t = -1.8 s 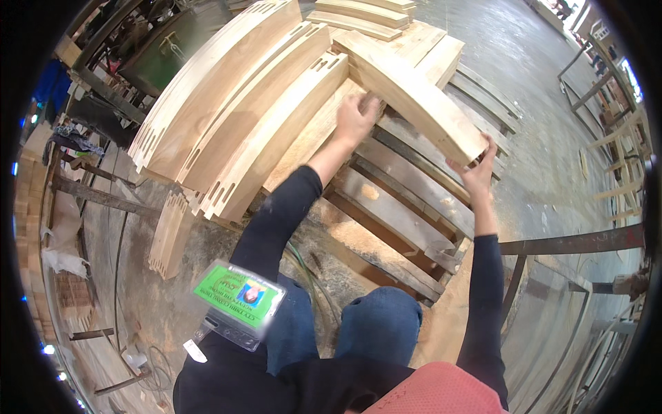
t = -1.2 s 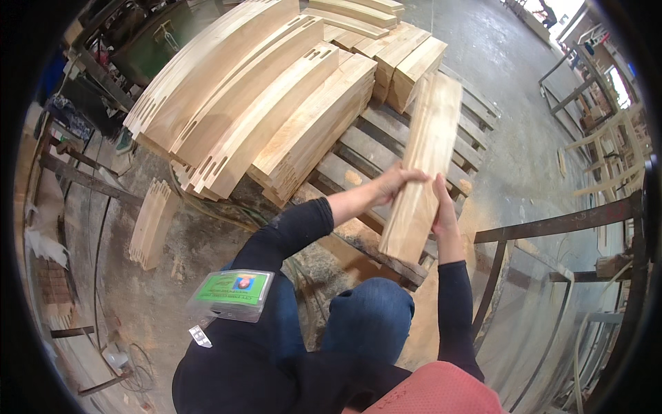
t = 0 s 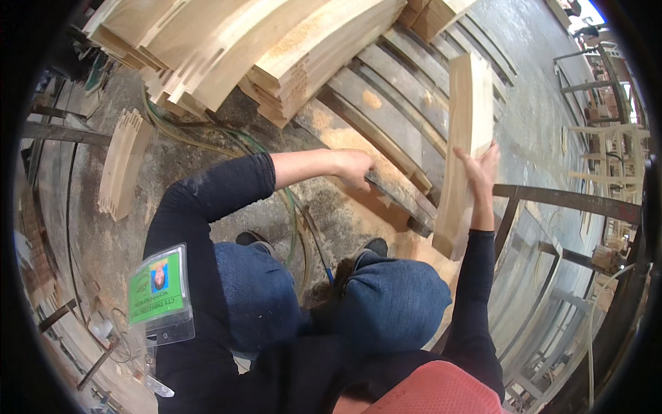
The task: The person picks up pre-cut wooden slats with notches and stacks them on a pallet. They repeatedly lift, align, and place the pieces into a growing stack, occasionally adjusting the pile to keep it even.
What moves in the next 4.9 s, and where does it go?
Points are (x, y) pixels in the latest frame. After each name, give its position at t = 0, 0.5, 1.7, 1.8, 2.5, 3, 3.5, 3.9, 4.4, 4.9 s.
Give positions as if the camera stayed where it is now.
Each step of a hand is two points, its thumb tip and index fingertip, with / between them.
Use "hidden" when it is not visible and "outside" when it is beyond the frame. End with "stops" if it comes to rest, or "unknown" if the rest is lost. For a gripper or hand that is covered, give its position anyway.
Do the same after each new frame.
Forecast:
bundle of long curved slotted slats: (467, 153) (435, 157) (450, 165) (454, 167) (458, 166) (460, 168) (407, 177) (381, 158) (391, 148) (375, 148)
left hand: (366, 193)/(370, 170) (361, 202)/(366, 181) (356, 202)/(359, 183) (361, 202)/(364, 182) (359, 203)/(363, 184) (370, 173)/(393, 150) (409, 176)/(435, 181) (374, 170)/(392, 136) (358, 164)/(374, 124) (300, 172)/(283, 117)
right hand: (456, 149)/(489, 138) (423, 156)/(459, 133) (438, 162)/(476, 143) (447, 161)/(485, 144) (449, 158)/(482, 139) (463, 163)/(467, 148) (439, 190)/(424, 180) (469, 163)/(472, 145) (476, 161)/(480, 152) (469, 146)/(469, 136)

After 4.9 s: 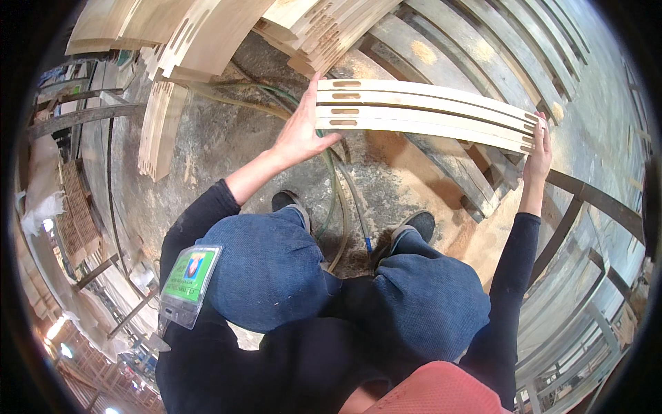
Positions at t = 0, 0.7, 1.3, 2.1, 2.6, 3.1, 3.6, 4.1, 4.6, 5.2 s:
bundle of long curved slotted slats: (429, 110) (436, 114) (423, 15) outside outside outside outside outside outside outside
left hand: (339, 132)/(317, 71) (426, 135)/(445, 85) (432, 42)/outside unknown
right hand: (539, 124)/(540, 111) (548, 153)/(545, 140) (502, 154)/(502, 144) (500, 155)/(497, 147) stops

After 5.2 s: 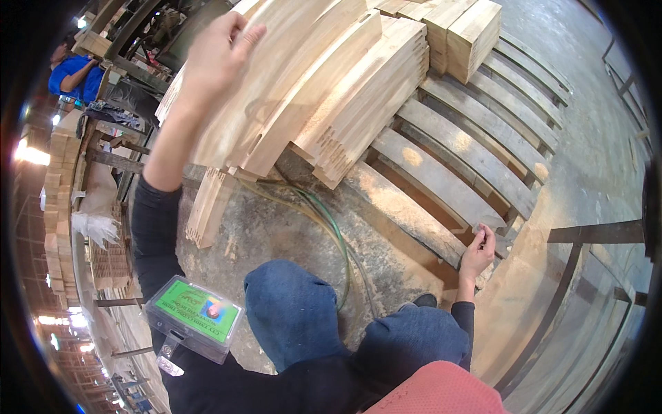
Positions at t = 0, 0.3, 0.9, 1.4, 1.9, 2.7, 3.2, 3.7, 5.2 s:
bundle of long curved slotted slats: (246, 62) (228, 53) (224, 59) (199, 95) stops
bundle of six short slotted slats: (475, 28) (475, 28) (475, 28) (475, 28) (475, 28) (494, 66) (502, 69) (439, 159) (428, 187)
left hand: (266, 28)/(245, 36) (245, 22)/(229, 28) (245, 41)/(238, 15) (326, 49)/(324, 13) (470, 46)/(452, 57) (463, 29)/(452, 43) (448, 62)/(441, 70) (387, 204)/(367, 163) (396, 234)/(410, 182)
right hand: (484, 231)/(482, 224) (484, 230)/(483, 224) (483, 230)/(482, 224) (481, 229)/(480, 226) (477, 230)/(475, 233) (472, 233)/(472, 234) (474, 229)/(472, 232) (482, 228)/(484, 226) (466, 217)/(432, 167)

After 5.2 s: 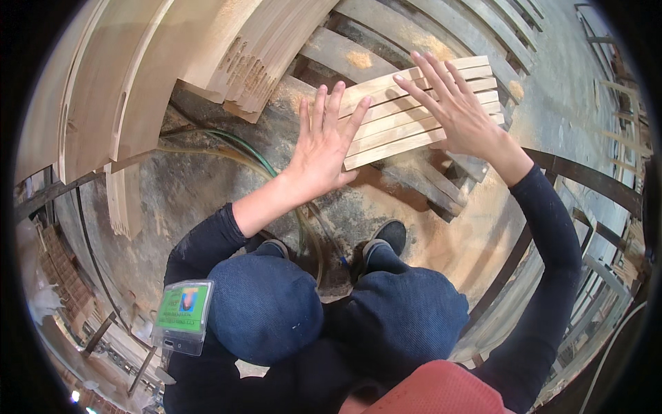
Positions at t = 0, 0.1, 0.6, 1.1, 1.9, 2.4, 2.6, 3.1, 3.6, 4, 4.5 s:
bundle of six short slotted slats: (409, 114) (410, 113) (429, 108) (407, 115) (414, 124) (415, 120) (435, 114) (419, 132) (374, 108) (367, 113) (370, 106)
left hand: (353, 166)/(370, 101) (355, 163)/(370, 95) (372, 165)/(399, 88) (360, 166)/(372, 98) (356, 173)/(373, 114) (361, 166)/(369, 99) (393, 171)/(374, 88) (375, 175)/(362, 136) (357, 160)/(333, 97) (350, 147)/(328, 99) (360, 189)/(338, 137)
right hand: (438, 139)/(399, 80) (442, 125)/(395, 78) (480, 100)/(423, 65) (449, 122)/(407, 76) (452, 124)/(412, 83) (436, 169)/(463, 145) (454, 155)/(411, 130) (433, 120)/(436, 108) (392, 132)/(404, 110) (401, 137)/(405, 118) (386, 183)/(384, 176)

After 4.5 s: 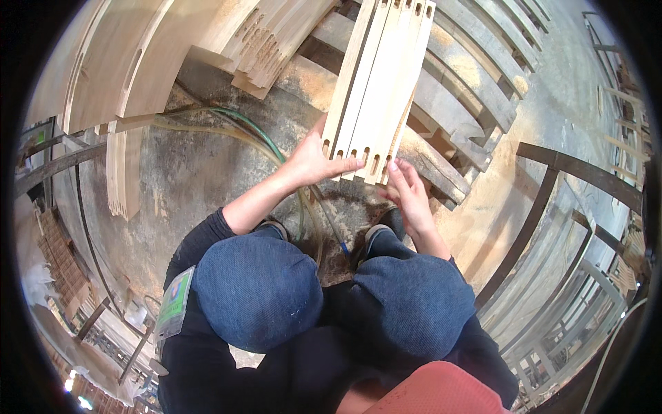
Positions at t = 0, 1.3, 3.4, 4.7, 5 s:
bundle of six short slotted slats: (380, 85) (381, 75) (409, 85) (397, 87) (396, 84)
left hand: (366, 165)/(345, 116) (288, 96)/(271, 82) (397, 150)/(393, 116) (392, 115)/(365, 87) (426, 112)/(374, 56)
right hand: (392, 163)/(389, 158) (357, 178)/(343, 166) (507, 84)/(519, 71) (441, 110)/(429, 98) (413, 103)/(417, 88)

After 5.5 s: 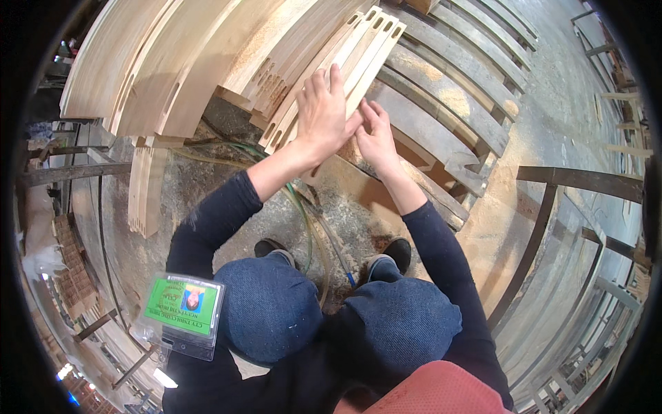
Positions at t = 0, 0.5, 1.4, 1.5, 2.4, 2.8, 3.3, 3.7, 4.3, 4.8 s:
bundle of four short slotted slats: hidden hidden (421, 11) (416, 2) (403, 159) (446, 134) (434, 145) (450, 138) (436, 141) (428, 144)
left hand: (355, 111)/(337, 64) (378, 84)/(364, 40) outside outside (351, 206)/(359, 150) (385, 185)/(411, 111) (383, 185)/(396, 133) (395, 188)/(421, 130) (388, 178)/(402, 124) (373, 178)/(398, 146)
right hand: (355, 121)/(364, 99) (438, 116)/(441, 110) (441, 133)/(442, 147) (432, 125)/(434, 140) (440, 148)/(403, 119) (492, 125)/(473, 85) (449, 151)/(423, 110) (480, 143)/(454, 105) (450, 144)/(415, 111) (452, 146)/(416, 110)

